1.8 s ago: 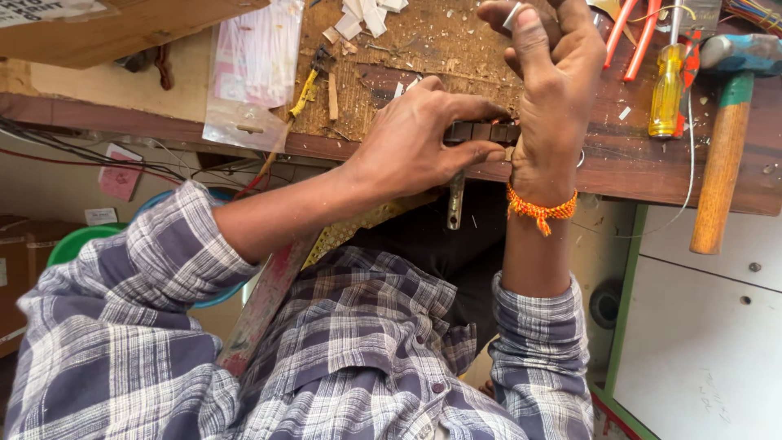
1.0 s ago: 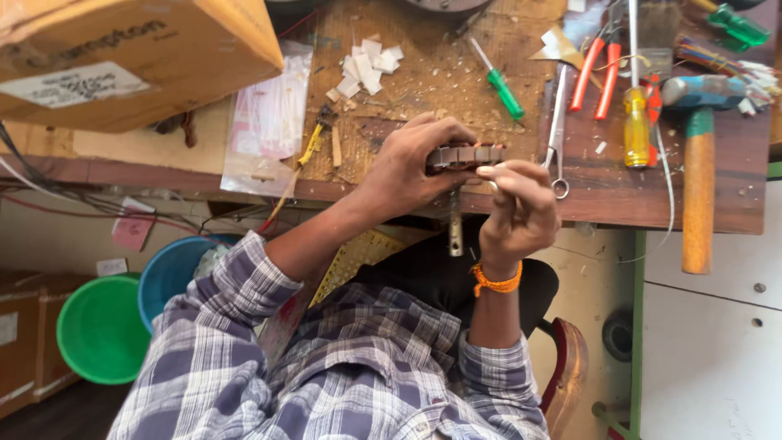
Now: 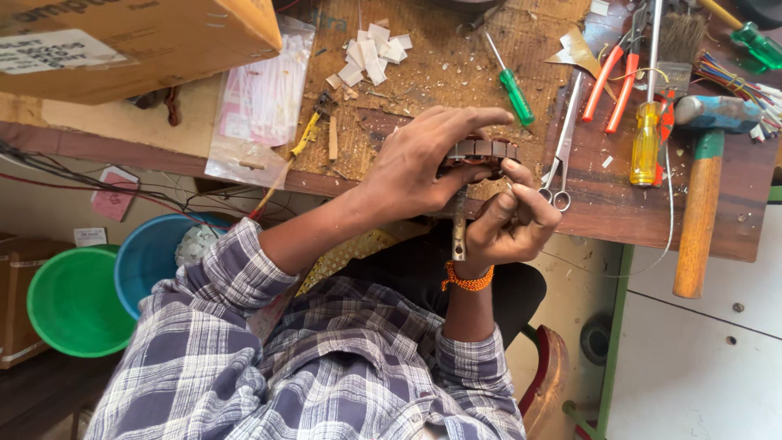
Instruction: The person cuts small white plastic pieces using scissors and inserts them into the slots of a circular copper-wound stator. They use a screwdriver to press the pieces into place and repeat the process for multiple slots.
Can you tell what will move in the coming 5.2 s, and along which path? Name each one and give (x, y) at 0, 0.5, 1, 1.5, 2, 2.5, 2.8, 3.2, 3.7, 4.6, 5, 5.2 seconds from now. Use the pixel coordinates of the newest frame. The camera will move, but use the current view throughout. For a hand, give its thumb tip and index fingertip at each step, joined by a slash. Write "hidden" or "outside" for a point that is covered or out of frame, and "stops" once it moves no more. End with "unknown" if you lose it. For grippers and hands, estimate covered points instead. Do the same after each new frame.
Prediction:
copper-wound stator with shaft: (474, 153) (478, 144) (486, 158) (486, 156) (489, 156) (484, 158) (481, 165) (500, 165) (511, 163) (527, 153) (518, 152) (519, 173)
small white plastic piece: (498, 175) (502, 174) (537, 184) (517, 163) (527, 171) (517, 169) (498, 179) (507, 180) (518, 174) (528, 162) (527, 175) (526, 184)
left hand: (484, 173)/(507, 107) (489, 166)/(508, 129) (493, 176)/(513, 142) (498, 176)/(513, 137) (505, 175)/(521, 136) (500, 185)/(519, 135) (489, 185)/(501, 148) (497, 187)/(505, 150) (513, 187)/(500, 151) (517, 174)/(503, 146) (509, 177)/(503, 151) (513, 192)/(509, 166)
right hand: (512, 192)/(521, 189) (503, 183)/(514, 181) (544, 185)/(552, 186) (518, 164)/(530, 167) (530, 170)/(539, 174) (523, 173)/(534, 170) (505, 180)/(513, 178) (514, 184)/(518, 179) (525, 184)/(531, 175) (533, 167)/(529, 163) (524, 170)/(525, 162) (530, 189)/(538, 185)

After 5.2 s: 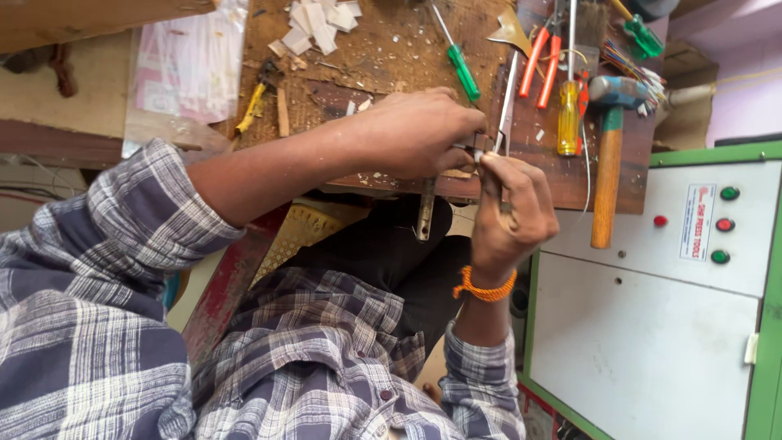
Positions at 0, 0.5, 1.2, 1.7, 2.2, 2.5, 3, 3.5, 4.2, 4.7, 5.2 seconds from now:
copper-wound stator with shaft: (467, 147) (459, 150) (447, 142) (466, 140) (437, 155) (417, 157) (412, 164) (414, 165) (415, 169) stops
small white plastic piece: (478, 155) (460, 161) hidden hidden (448, 169) (428, 172) (420, 181) (425, 192) hidden hidden hidden
left hand: (462, 165)/(456, 140) (452, 178)/(460, 141) (440, 158)/(455, 118) (450, 151)/(464, 118) (428, 175)/(453, 141) (420, 183)/(426, 132) (420, 184)/(415, 139) (426, 195)/(421, 152) (428, 210)/(420, 167) (426, 222)/(417, 181) (427, 219)/(414, 180)
right hand: (481, 161)/(490, 156) (457, 162)/(479, 155) (468, 153)/(467, 149) (479, 151)/(478, 147) (442, 173)/(473, 140) (428, 176)/(445, 140) (424, 175)/(440, 143) (425, 187)/(442, 154) (425, 202)/(443, 171) (431, 212)/(446, 178) (432, 211)/(442, 178)

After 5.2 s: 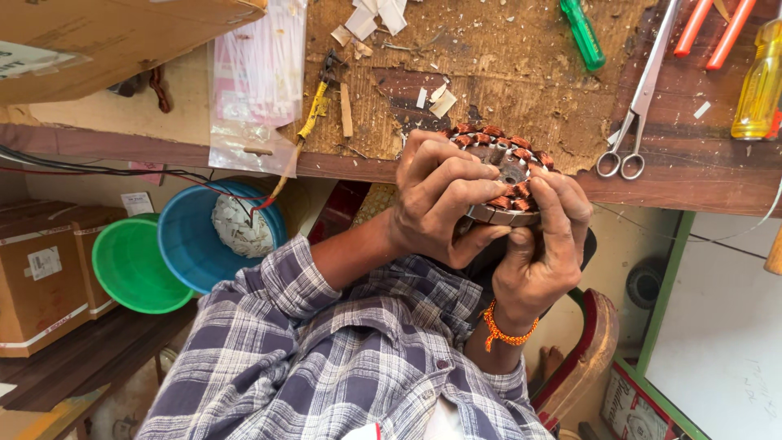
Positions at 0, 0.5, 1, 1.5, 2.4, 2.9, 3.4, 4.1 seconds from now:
copper-wound stator with shaft: (499, 174) (509, 173) (509, 169) (511, 167) (517, 102) (532, 110) (529, 112) (536, 111)
small green-handled screwdriver: (573, 15) (573, 15) (573, 15) (573, 15) (608, 39) (599, 235) (712, 247) (680, 161)
left hand: (509, 231)/(497, 184) (514, 233)/(514, 184) (522, 219)/(502, 177) (515, 215)/(513, 166) (508, 136)/(528, 96) (520, 164)/(550, 106) (522, 160)/(553, 108) (528, 167)/(560, 114)
right hand: (515, 226)/(538, 178) (529, 229)/(599, 183) (530, 215)/(548, 174) (537, 201)/(572, 161) (628, 66)/(658, 39) (621, 240)/(687, 213) (684, 252)/outside (672, 165)/outside

